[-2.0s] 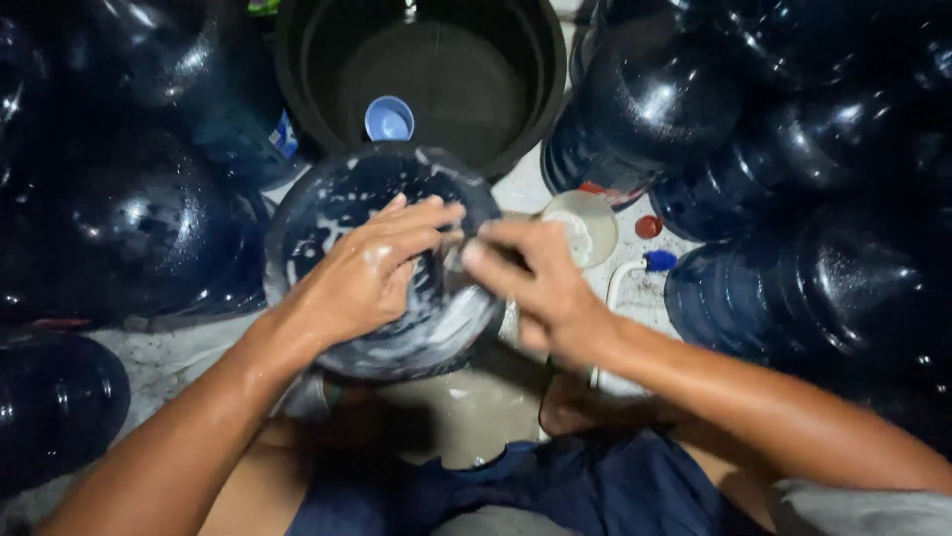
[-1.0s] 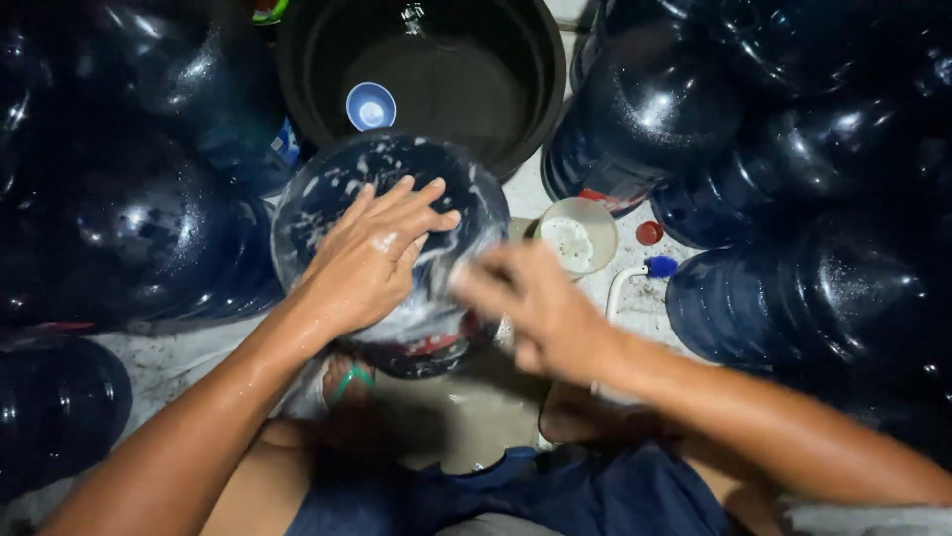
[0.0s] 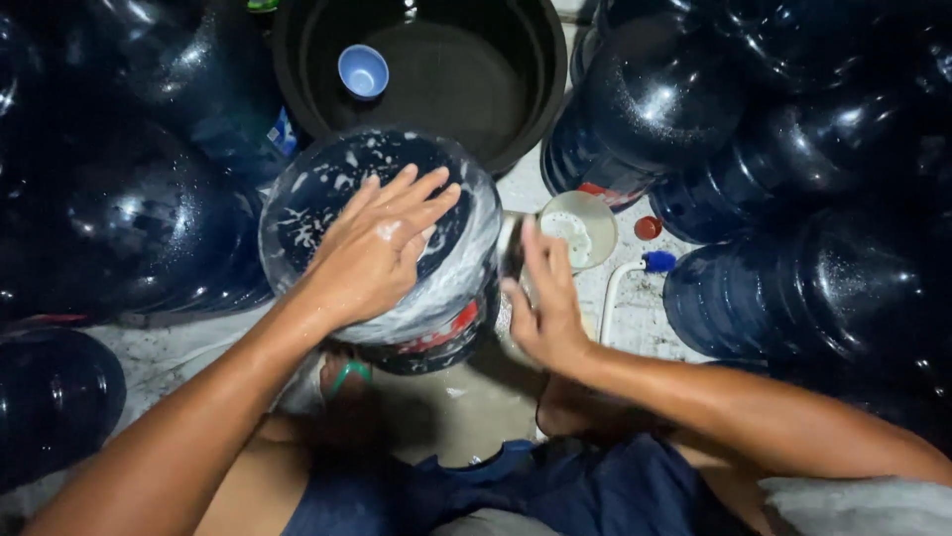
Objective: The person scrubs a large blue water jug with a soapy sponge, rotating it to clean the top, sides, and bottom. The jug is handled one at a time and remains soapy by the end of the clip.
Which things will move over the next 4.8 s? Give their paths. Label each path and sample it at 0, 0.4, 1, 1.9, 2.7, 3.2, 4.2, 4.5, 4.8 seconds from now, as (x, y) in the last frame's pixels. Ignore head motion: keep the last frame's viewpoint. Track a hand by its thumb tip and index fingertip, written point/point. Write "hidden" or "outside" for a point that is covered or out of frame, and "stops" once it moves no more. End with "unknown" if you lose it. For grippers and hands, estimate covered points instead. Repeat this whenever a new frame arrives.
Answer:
large blue water jug: (382, 246) (376, 254) (378, 261) (391, 250) (366, 252) (361, 254) (365, 243) (360, 244) (354, 243)
dark scrub brush: (513, 250) (481, 231) (478, 218) (527, 237) (468, 287) (450, 230) (434, 318) (462, 221) (436, 245)
left hand: (424, 231)/(457, 197) (416, 240)/(460, 208) (417, 244)/(439, 211) (413, 234)/(438, 204) (400, 231)/(427, 204) (400, 223)/(427, 194) (382, 198)/(412, 175) (380, 202)/(414, 181) (370, 216)/(412, 207)
right hand: (507, 286)/(520, 229) (512, 278)/(483, 230) (521, 271)/(474, 223) (525, 275)/(523, 223) (490, 299)/(457, 272) (487, 291)/(440, 226) (479, 262)/(470, 270) (481, 253)/(476, 204) (485, 274)/(442, 235)

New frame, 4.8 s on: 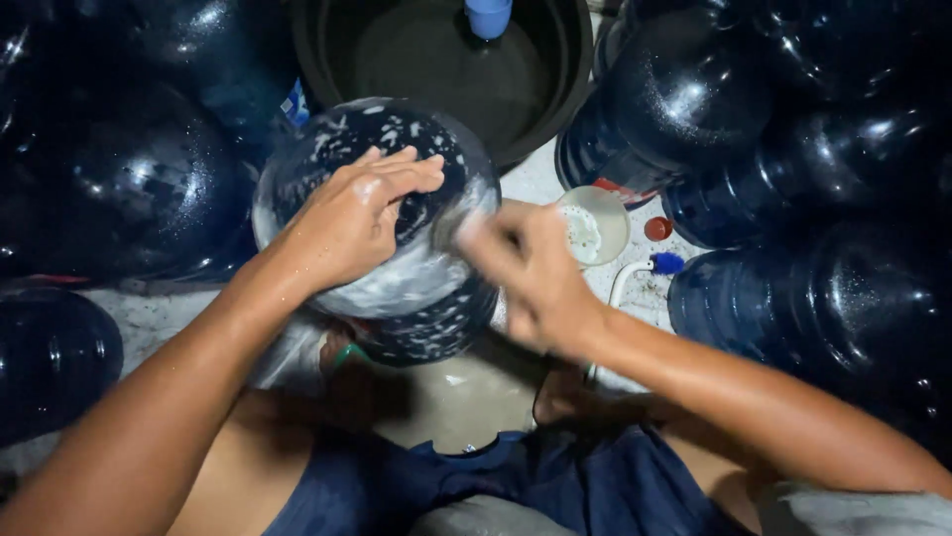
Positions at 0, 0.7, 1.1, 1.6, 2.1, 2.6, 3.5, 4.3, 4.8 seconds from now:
large blue water jug: (379, 223) (407, 227) (419, 239) (415, 242) (399, 226) (385, 219) (396, 229) (369, 270) (388, 279)
dark scrub brush: (464, 232) (468, 269) (510, 226) (522, 220) (476, 304) (513, 204) (518, 165) (474, 222) (475, 305)
left hand: (397, 197)/(439, 191) (417, 235)/(464, 215) (424, 276)/(475, 244) (410, 301)/(468, 251) (397, 250)/(447, 206) (402, 214)/(441, 182) (396, 253)/(455, 243) (413, 239)/(429, 196) (431, 269)/(464, 226)
right hand: (511, 265)/(472, 222) (517, 288)/(463, 239) (557, 289)/(515, 220) (572, 265)/(530, 216) (494, 320)/(495, 276) (503, 246)/(523, 187) (533, 204)/(522, 150) (518, 279)/(469, 235) (531, 315)/(483, 288)

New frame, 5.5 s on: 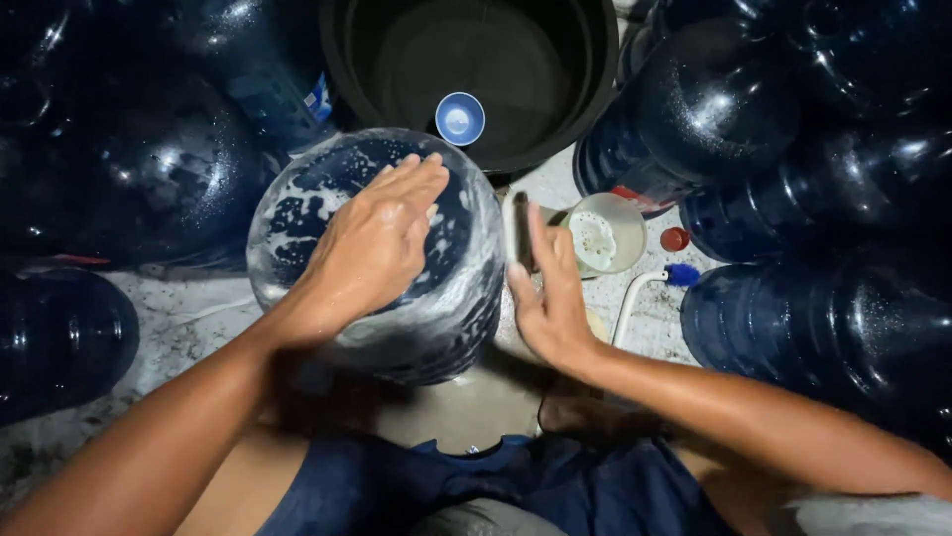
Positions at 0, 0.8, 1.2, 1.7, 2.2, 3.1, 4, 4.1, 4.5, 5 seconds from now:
large blue water jug: (378, 253) (373, 245) (368, 241) (369, 255) (372, 267) (372, 288) (407, 314) (415, 310) (394, 315) (387, 310)
dark scrub brush: (519, 234) (460, 311) (452, 302) (467, 262) (514, 246) (485, 263) (494, 263) (533, 217) (521, 251) (515, 249)
left hand: (422, 210)/(446, 177) (434, 176)/(449, 152) (426, 174)/(438, 148) (422, 219)/(452, 197) (430, 251)/(460, 230) (419, 309)/(427, 287) (463, 339)/(452, 341) (476, 340)/(440, 338) (461, 333)/(426, 340) (455, 317)/(417, 317)
right hand: (518, 275)/(534, 212) (473, 276)/(482, 278) (457, 318)/(447, 311) (490, 244)/(503, 248) (518, 285)/(522, 232) (495, 297)/(523, 317) (531, 287)/(507, 247) (540, 253)/(521, 209) (532, 290)/(529, 235) (527, 305)/(521, 252)

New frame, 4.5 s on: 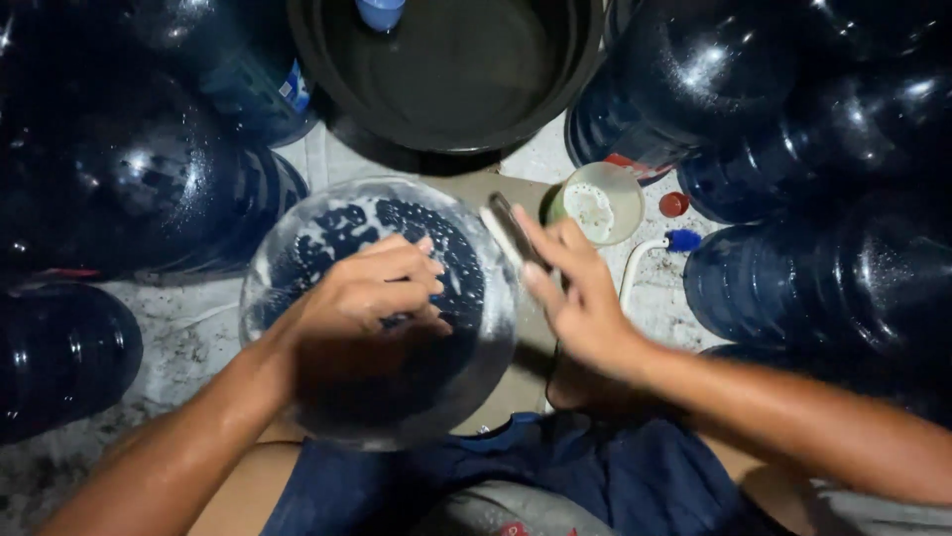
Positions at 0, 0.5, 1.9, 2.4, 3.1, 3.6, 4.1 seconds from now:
large blue water jug: (379, 311) (373, 306) (433, 310) (441, 315) (452, 300) (497, 316) (519, 289)
dark scrub brush: (510, 234) (502, 233) (437, 292) (424, 216) (401, 316) hidden hidden
left hand: (450, 324)/(416, 334) (444, 307)/(405, 311) (452, 379)/(410, 345) (465, 406)/(420, 379) (464, 399)/(431, 373) (488, 414)/(472, 370) (488, 398)/(502, 327)
right hand: (524, 273)/(517, 216) (519, 290)/(509, 234) (497, 310)/(449, 264) (491, 255)/(430, 201) (469, 278)/(429, 300) (582, 264)/(580, 236) (609, 179)/(586, 178)

